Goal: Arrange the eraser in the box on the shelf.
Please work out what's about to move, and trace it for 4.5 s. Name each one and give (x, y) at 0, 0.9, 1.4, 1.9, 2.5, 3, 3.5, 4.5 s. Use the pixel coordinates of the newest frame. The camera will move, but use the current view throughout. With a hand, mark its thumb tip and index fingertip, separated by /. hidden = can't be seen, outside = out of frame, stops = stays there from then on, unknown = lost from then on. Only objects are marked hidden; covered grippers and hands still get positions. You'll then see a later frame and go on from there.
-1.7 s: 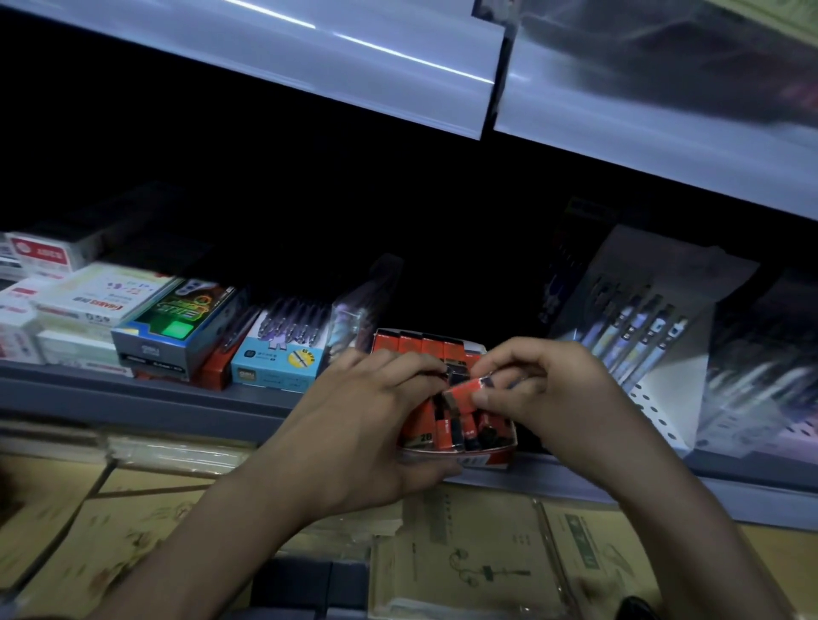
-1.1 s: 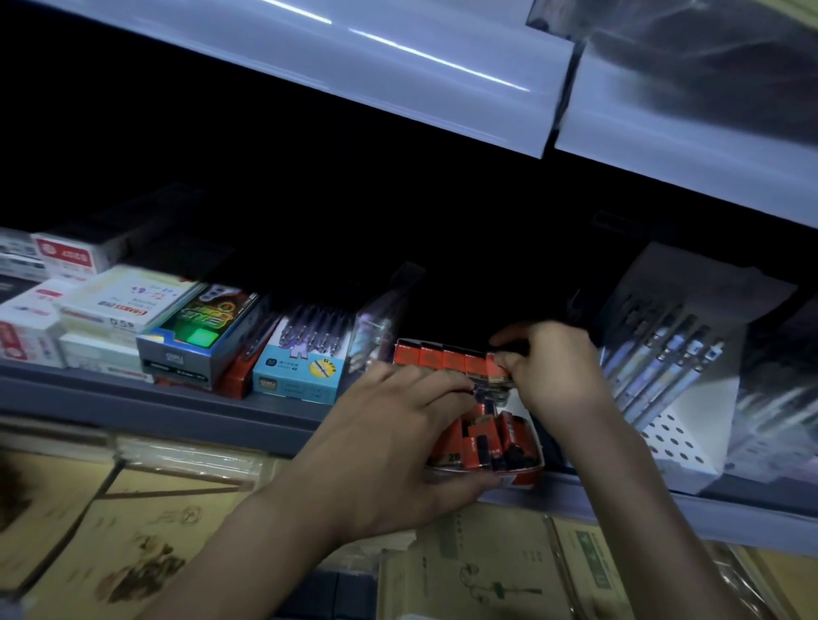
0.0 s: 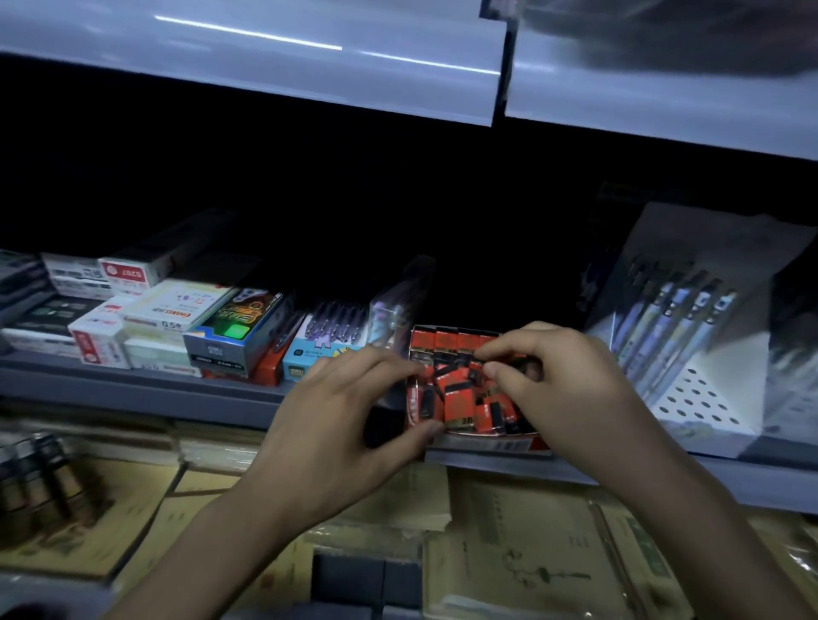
red and black eraser: (426, 404) (426, 402) (427, 399) (430, 380) (440, 363) (427, 367) (419, 368) (454, 371)
left hand: (442, 423)/(429, 368) (440, 430)/(416, 399) (388, 396)/(410, 386) (385, 386)/(412, 367) (397, 380)/(424, 383) (393, 378)/(413, 380) (406, 384)/(421, 374) (427, 426)/(451, 394)
right hand: (488, 356)/(474, 350) (443, 390)/(435, 375) (417, 403)/(414, 378) (436, 372)/(440, 365) (451, 364)/(449, 342) (440, 350)/(423, 344) (424, 362)/(416, 358) (465, 368)/(470, 368)

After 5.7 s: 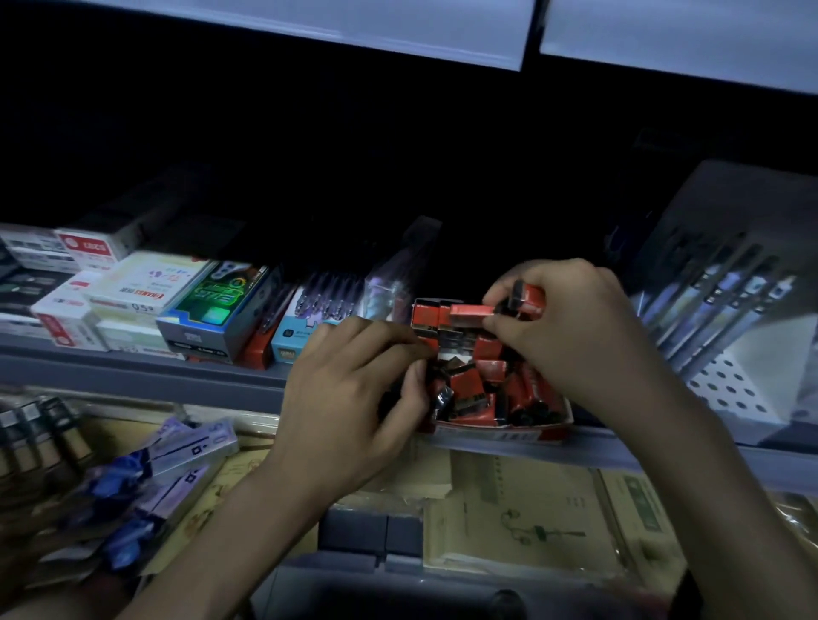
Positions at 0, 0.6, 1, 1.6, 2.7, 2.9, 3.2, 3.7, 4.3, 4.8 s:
red and black eraser: (470, 314) (459, 343) (459, 348) (468, 348) (488, 334) (501, 335) (515, 329) (518, 314) (487, 319) (487, 319)
red and black eraser: (527, 300) (503, 331) (510, 330) (515, 325) (553, 320) (567, 324) (584, 320) (584, 310) (537, 302) (495, 347)
red and black eraser: hidden hidden hidden hidden hidden hidden (490, 369) (452, 296) (448, 315) (448, 315)
left hand: (415, 355)/(425, 354) (454, 392)/(450, 365) (446, 392)/(443, 364) (457, 418)/(427, 364) (500, 394)/(500, 347) (502, 384)/(488, 354) (497, 391)/(484, 365) (445, 307)/(434, 297) (448, 289)/(437, 293) (439, 377)/(438, 350)
right hand: (487, 315)/(493, 310) (480, 348)/(468, 325) (476, 351)/(474, 337) (482, 342)/(475, 331) (512, 331)/(511, 326) (522, 333)/(522, 326) (534, 329)/(536, 320) (537, 313)/(541, 306) (514, 308)/(528, 308) (484, 346)/(485, 331)

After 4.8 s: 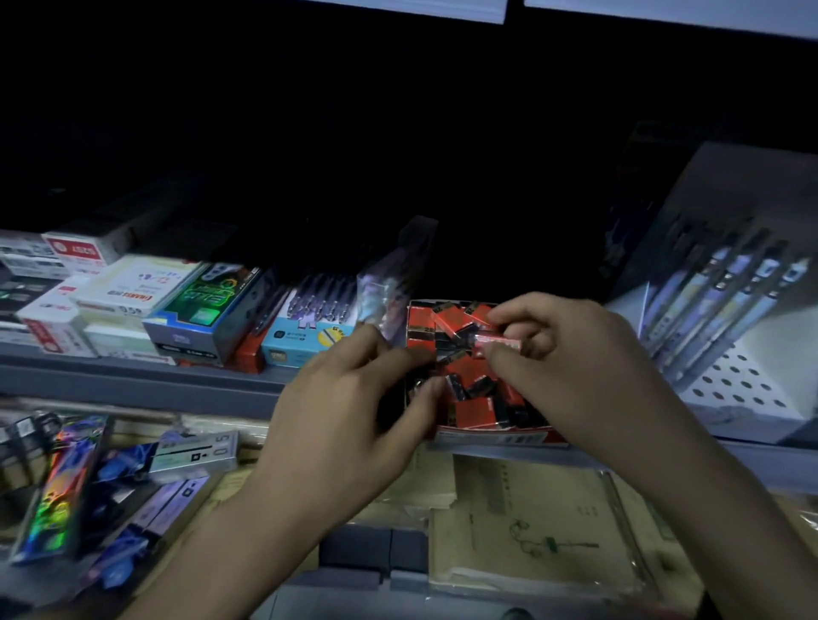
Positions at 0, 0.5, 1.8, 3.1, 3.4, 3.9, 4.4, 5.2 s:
red and black eraser: (496, 344) (439, 324) hidden hidden hidden hidden hidden hidden
red and black eraser: hidden hidden hidden (472, 310) (481, 308) (477, 309) (493, 311) (507, 297)
left hand: (437, 375)/(436, 348) (398, 340)/(409, 333) (416, 314)/(419, 305) (428, 313)/(427, 303) (433, 309)/(431, 329) (446, 320)/(451, 319) (455, 341)/(464, 319) (463, 370)/(470, 333)
right hand: (484, 343)/(485, 327) (439, 313)/(432, 285) (465, 308)/(461, 292) (483, 302)/(479, 280) (476, 308)/(488, 289) (471, 321)/(473, 302) (506, 336)/(500, 325) (528, 283)/(528, 294)

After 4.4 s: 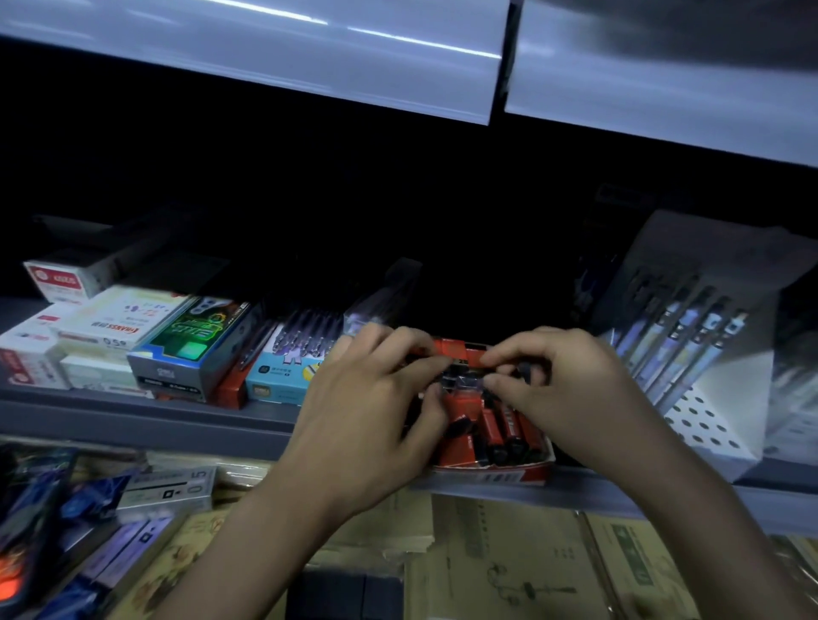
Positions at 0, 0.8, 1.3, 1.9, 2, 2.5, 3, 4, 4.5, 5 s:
red and black eraser: (474, 352) (487, 340) (484, 353) (463, 349) stops
red and black eraser: (492, 431) (492, 431) (492, 431) (492, 431) (492, 431) (498, 409) (508, 349) (505, 376) hidden hidden
left hand: (438, 380)/(447, 359) (445, 408)/(452, 372) (451, 410)/(454, 373) (451, 409)/(456, 373) (448, 405)/(457, 372) (447, 406)/(465, 368) (420, 384)/(437, 356) (395, 387)/(415, 369) (372, 416)/(405, 391) (375, 412)/(396, 396)
right hand: (486, 376)/(480, 365) (506, 326)/(506, 336) (490, 331)/(485, 324) (510, 355)/(498, 352) (500, 388)/(495, 387) (502, 419)/(507, 392) (524, 352)/(516, 334) (510, 378)/(510, 373) (433, 403)/(437, 396) (464, 397)/(443, 406)

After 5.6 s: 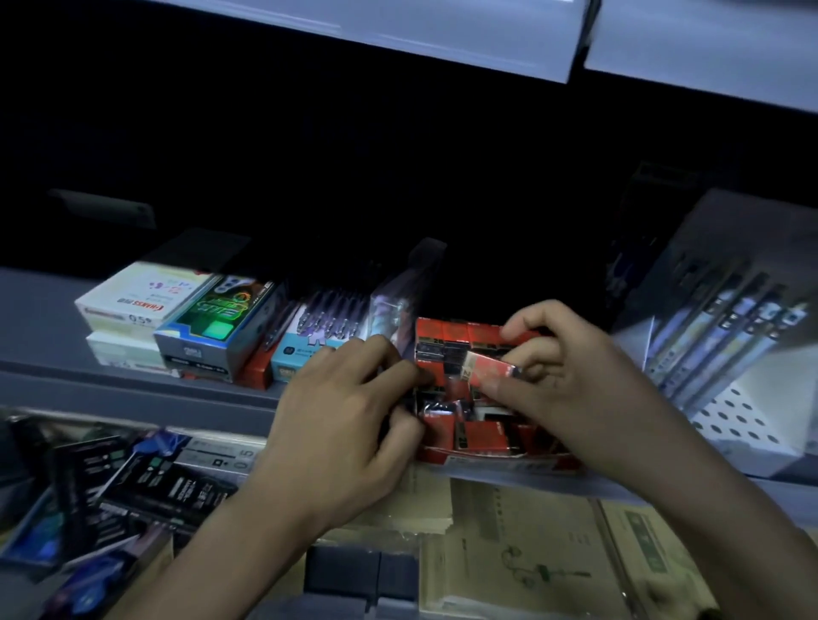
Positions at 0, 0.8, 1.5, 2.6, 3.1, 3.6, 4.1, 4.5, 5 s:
red and black eraser: (487, 371) (455, 381) (458, 382) (458, 382) (458, 382) hidden hidden hidden hidden
red and black eraser: hidden hidden (498, 376) (472, 380) (490, 391) hidden hidden hidden hidden
red and black eraser: (486, 436) (486, 436) (486, 436) (486, 436) (494, 416) (451, 349) (433, 352) (459, 370) hidden
left hand: (400, 400)/(417, 388) (404, 395)/(426, 379) (406, 398)/(425, 379) (429, 414)/(458, 376) (414, 399)/(435, 373) (399, 382)/(411, 368) (413, 388)/(429, 356) (413, 387)/(423, 367) (430, 382)/(434, 364)
right hand: (477, 373)/(496, 342) (459, 378)/(460, 369) (508, 377)/(506, 362) (467, 370)/(470, 369) (492, 421)/(501, 405) (460, 359)/(475, 330) (441, 358)/(441, 347) (479, 360)/(475, 347) (427, 428)/(429, 397)

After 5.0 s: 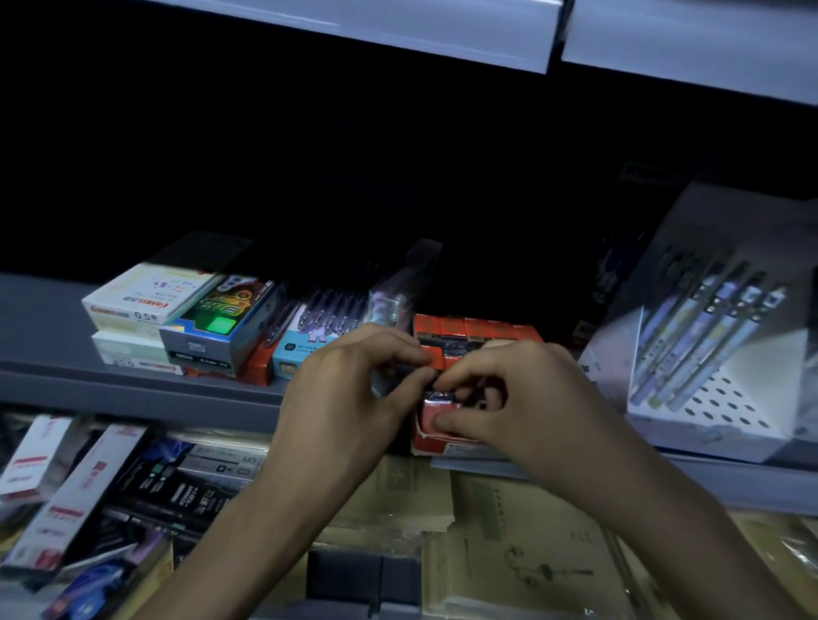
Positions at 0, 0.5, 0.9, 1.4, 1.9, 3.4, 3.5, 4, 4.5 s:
red and black eraser: (441, 410) (475, 359) (461, 365) (493, 384) (496, 380) (496, 384) (496, 383) (488, 385) (488, 388)
left hand: (429, 373)/(433, 356) (432, 374)/(433, 364) (435, 379)/(432, 364) (465, 376)/(433, 365) (456, 363)/(447, 360) (455, 377)/(451, 387) (454, 375)/(452, 388) (453, 377)/(453, 387) (457, 380)/(459, 382)
right hand: (427, 417)/(428, 388) (479, 347)/(480, 334) (464, 348)/(472, 346) (503, 333)/(505, 336) (477, 371)/(509, 355) (469, 382)/(504, 366) (472, 384)/(497, 364) (484, 389)/(485, 344) (544, 358)/(534, 355)

